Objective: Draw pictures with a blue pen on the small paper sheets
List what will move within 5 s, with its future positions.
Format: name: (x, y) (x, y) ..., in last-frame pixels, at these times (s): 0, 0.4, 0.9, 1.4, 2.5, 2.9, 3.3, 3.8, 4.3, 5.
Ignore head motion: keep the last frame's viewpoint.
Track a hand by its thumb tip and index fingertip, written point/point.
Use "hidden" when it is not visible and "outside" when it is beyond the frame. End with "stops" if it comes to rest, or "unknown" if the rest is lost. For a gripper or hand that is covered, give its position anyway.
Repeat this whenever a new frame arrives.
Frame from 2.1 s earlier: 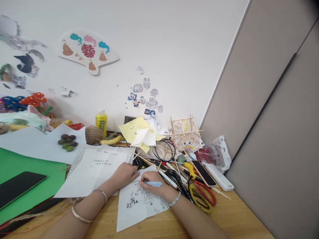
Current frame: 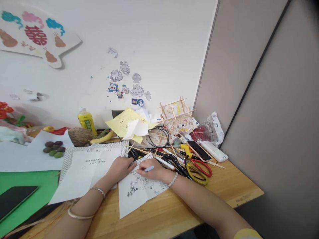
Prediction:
light blue pen: (148, 169) (147, 169) (147, 167) (148, 165) (153, 162) (151, 165) stops
right hand: (137, 172)/(142, 174) (136, 173)/(143, 174) (135, 173)/(142, 174) (136, 172)/(143, 174) (139, 169)/(146, 171) stops

